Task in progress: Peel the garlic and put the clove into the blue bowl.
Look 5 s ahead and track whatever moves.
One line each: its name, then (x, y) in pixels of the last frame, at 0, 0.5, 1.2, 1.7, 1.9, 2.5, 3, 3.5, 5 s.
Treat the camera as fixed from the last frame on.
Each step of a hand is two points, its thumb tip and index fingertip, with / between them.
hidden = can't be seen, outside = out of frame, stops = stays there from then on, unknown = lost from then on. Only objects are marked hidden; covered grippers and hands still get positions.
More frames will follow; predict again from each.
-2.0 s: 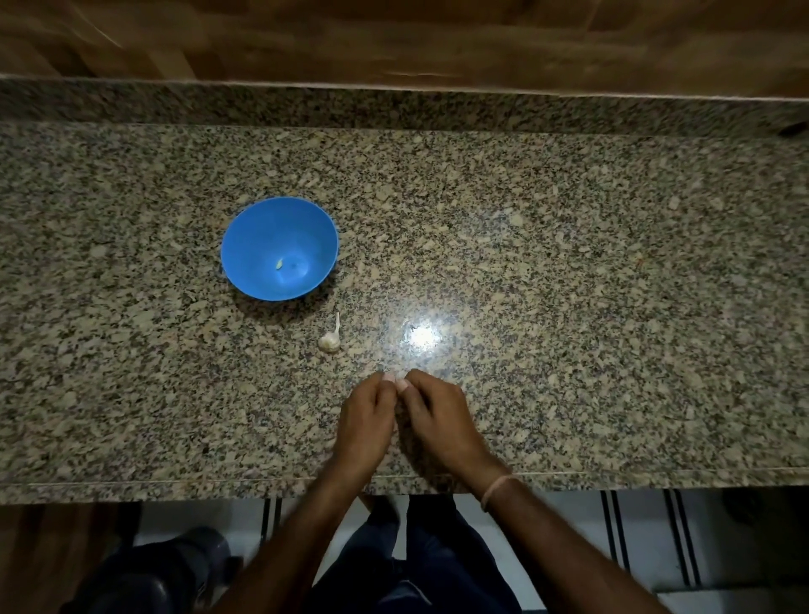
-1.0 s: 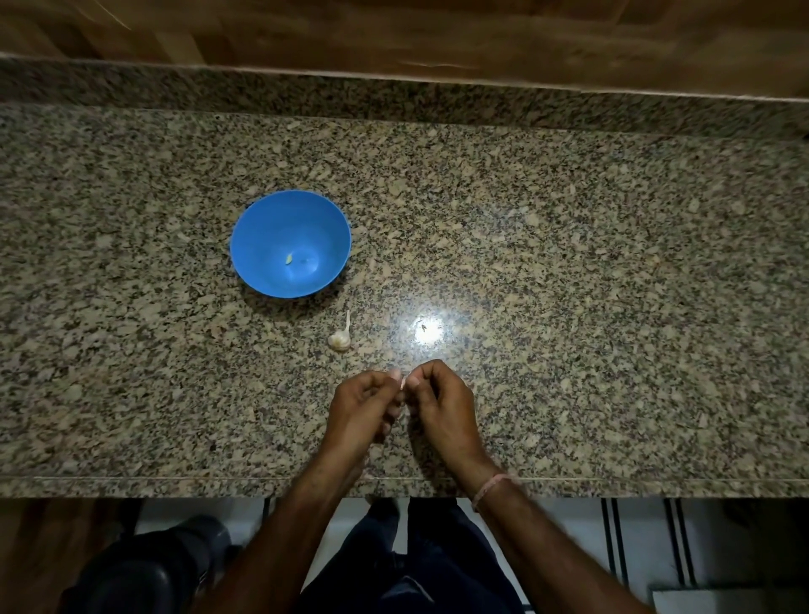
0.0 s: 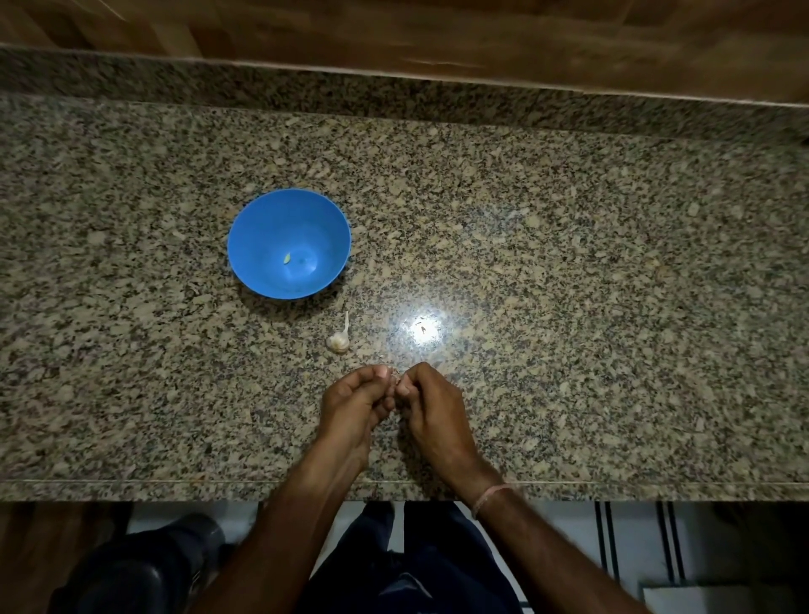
left hand: (388, 374)/(391, 372) (389, 377)/(395, 383) (386, 378)/(392, 381) (393, 379)/(395, 375) (393, 375)/(396, 379) (401, 378)/(397, 378) (392, 377)/(397, 381) (387, 380)/(389, 370) (401, 383)/(406, 382)
right hand: (406, 380)/(404, 395) (405, 378)/(401, 378) (404, 377)/(402, 375) (407, 373)/(402, 375) (408, 374)/(402, 372) (406, 380)/(401, 374) (405, 382)/(401, 376) (414, 383)/(408, 372) (413, 377)/(404, 383)

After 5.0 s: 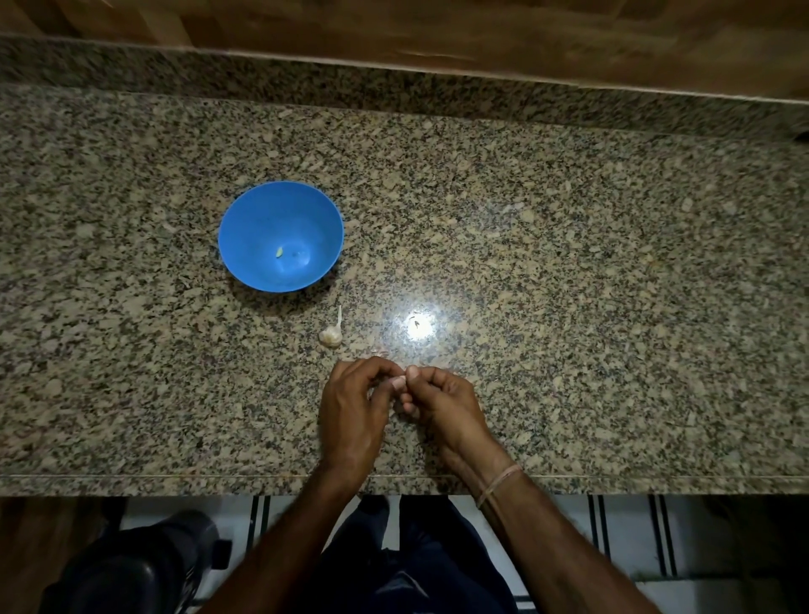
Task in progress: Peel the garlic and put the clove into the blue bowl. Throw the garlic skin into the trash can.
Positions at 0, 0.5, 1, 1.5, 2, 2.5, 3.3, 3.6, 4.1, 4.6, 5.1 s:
small garlic clove: (403, 377) (312, 374) (307, 377) (307, 377) hidden hidden hidden hidden hidden hidden hidden
bits of garlic skin: hidden (397, 372) (431, 368) (374, 392) (348, 395) (325, 403) outside outside hidden hidden hidden
left hand: (394, 377)/(399, 375) (316, 378)/(308, 367) (405, 398)/(395, 379) (358, 387)/(363, 395) (344, 393)/(341, 400) (318, 408)/(320, 413) outside outside outside outside outside
right hand: (406, 371)/(397, 377) (404, 376)/(397, 366) (440, 373)/(435, 362) (393, 394)/(393, 365) (378, 363)/(376, 366) (356, 392)/(355, 406) outside outside outside outside outside

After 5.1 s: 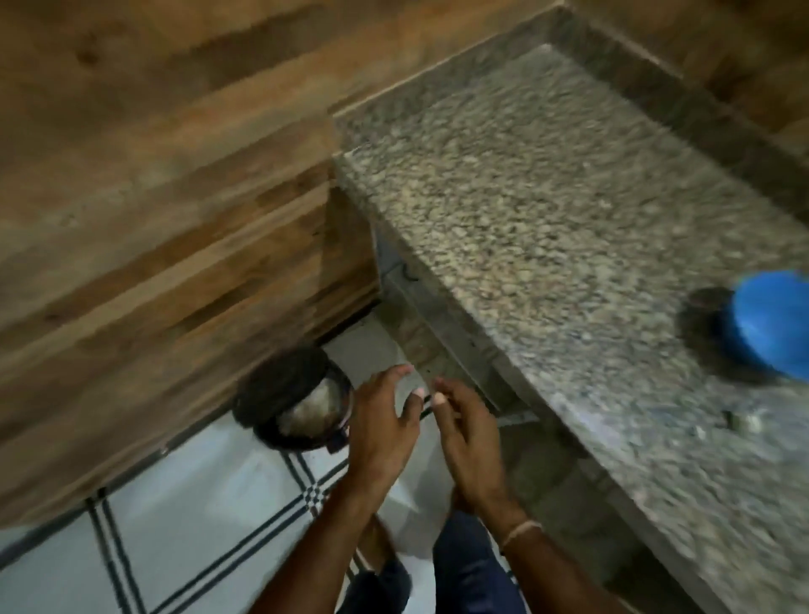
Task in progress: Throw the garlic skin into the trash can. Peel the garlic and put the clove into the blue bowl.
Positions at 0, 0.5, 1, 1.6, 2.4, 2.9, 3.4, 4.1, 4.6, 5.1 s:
garlic bulb with stem: (746, 422) (746, 422) (746, 422) (766, 424) outside outside outside (779, 451) (770, 446) (770, 446)
small garlic clove: hidden hidden (692, 417) (743, 330) stops
left hand: (420, 388)/(414, 367) (702, 428)/(698, 405) (731, 422)/(739, 420) (804, 442)/(806, 422) outside outside outside (789, 463)/(805, 454) (768, 506)/(771, 479) (770, 505)/(772, 489)
right hand: (438, 393)/(430, 382) (774, 453)/(759, 430) (768, 459)/(786, 437) (774, 459)/(795, 436) outside outside outside (808, 534)/outside (804, 530)/(808, 530) outside

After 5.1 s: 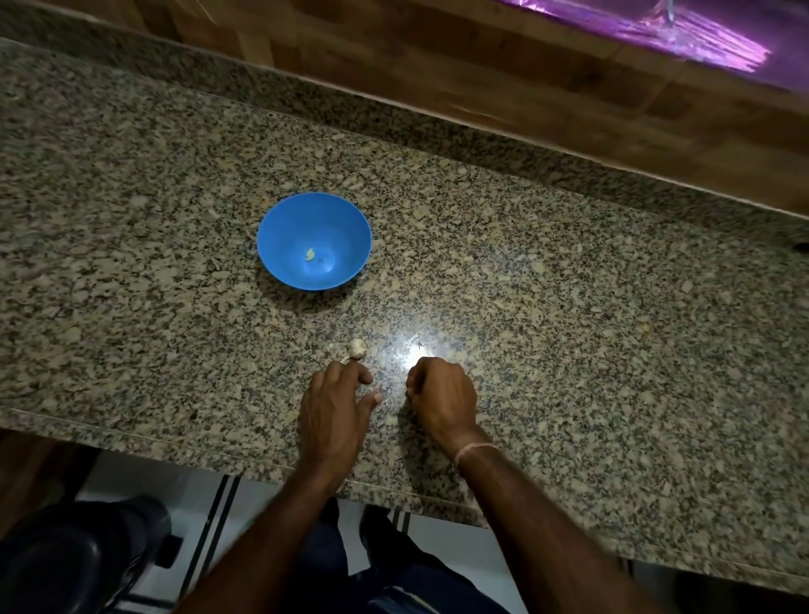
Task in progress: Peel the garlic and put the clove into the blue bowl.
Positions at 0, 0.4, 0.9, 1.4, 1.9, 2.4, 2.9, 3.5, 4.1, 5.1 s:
small garlic clove: (404, 395) (398, 396) (393, 404) (400, 390) (407, 383) (403, 389) (404, 388) (406, 390) (398, 387) (380, 387)
left hand: (380, 394)/(369, 383) (392, 388)/(396, 402) (393, 402)/(400, 416) (392, 382)/(401, 402) (398, 380)/(403, 407) (396, 381)/(402, 412) (399, 386)/(402, 387) (400, 395)/(403, 398) (395, 387)/(396, 406) (375, 376)/(372, 389)
right hand: (421, 390)/(411, 392) (401, 402)/(400, 401) (403, 404)/(404, 407) (410, 384)/(413, 404) (410, 376)/(416, 409) (409, 382)/(412, 410) (407, 380)/(409, 407) (413, 378)/(418, 405) (403, 382)/(409, 409) (384, 385)/(383, 397)

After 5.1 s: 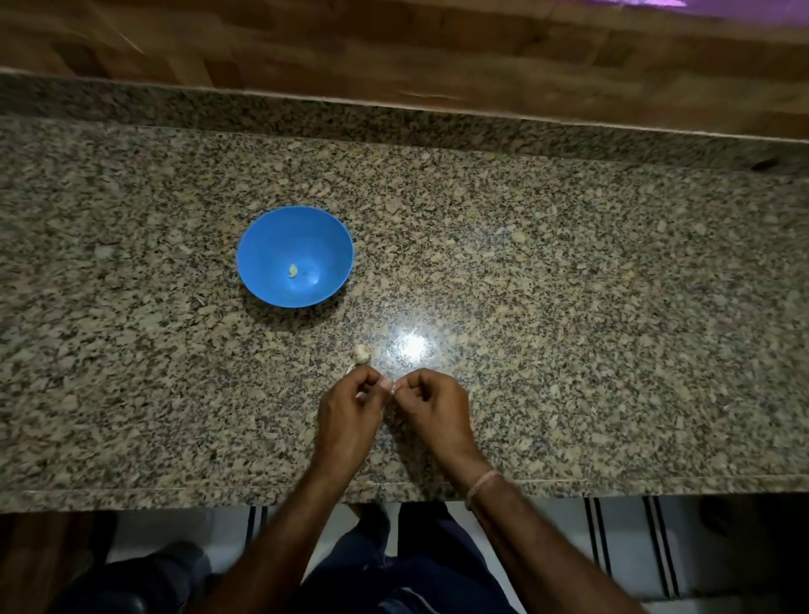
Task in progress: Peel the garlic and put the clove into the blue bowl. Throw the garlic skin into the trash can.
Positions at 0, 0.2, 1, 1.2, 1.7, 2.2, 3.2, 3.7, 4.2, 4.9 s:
small garlic clove: (392, 387) (394, 381) (396, 386) (392, 389) (379, 387) (327, 383) hidden hidden hidden hidden
bits of garlic skin: hidden hidden hidden hidden (402, 391) (404, 388) (369, 389) (373, 388) (365, 401) outside
left hand: (386, 378)/(385, 392) (386, 381)/(385, 380) (388, 386)/(394, 382) (386, 380)/(394, 390) (374, 386)/(379, 382) (330, 398)/(327, 382) (365, 389)/(368, 388) (370, 389)/(372, 389) (360, 402)/(363, 401) outside
right hand: (396, 385)/(397, 397) (401, 378)/(399, 387) (405, 388)/(398, 397) (402, 391)/(397, 399) (407, 391)/(408, 396) (414, 387)/(413, 391) (406, 340)/(404, 330) (402, 337)/(400, 340) (406, 371)/(407, 388) outside

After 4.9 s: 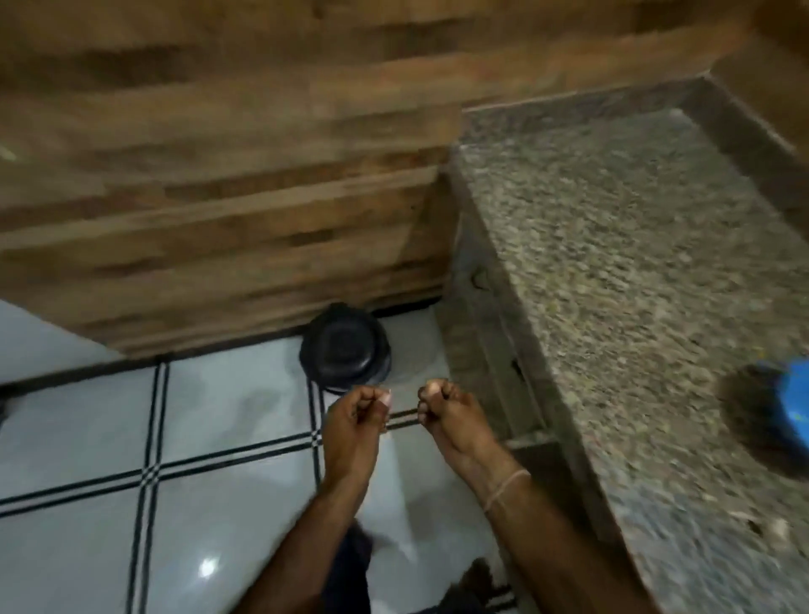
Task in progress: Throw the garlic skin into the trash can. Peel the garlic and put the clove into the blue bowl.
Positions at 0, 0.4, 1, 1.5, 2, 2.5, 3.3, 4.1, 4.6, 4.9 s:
garlic bulb with stem: (776, 533) (776, 533) (776, 533) (776, 533) (776, 533) (776, 533) (776, 533) (808, 533) outside outside
small garlic clove: hidden hidden hidden hidden hidden hidden (801, 451) outside stops
bits of garlic skin: (387, 395) (263, 346) (312, 348) hidden hidden hidden hidden hidden hidden hidden
left hand: (384, 397)/(387, 401) (259, 346)/(262, 349) (313, 354)/(314, 356) (342, 344)/(339, 351) (354, 334)/(353, 319) (613, 431)/(627, 408) outside outside outside outside
right hand: (426, 394)/(427, 399) (321, 360)/(314, 352) (336, 357)/(331, 349) (340, 331)/(334, 340) (382, 343)/(385, 336) (651, 473)/(654, 454) (799, 560)/outside outside outside outside

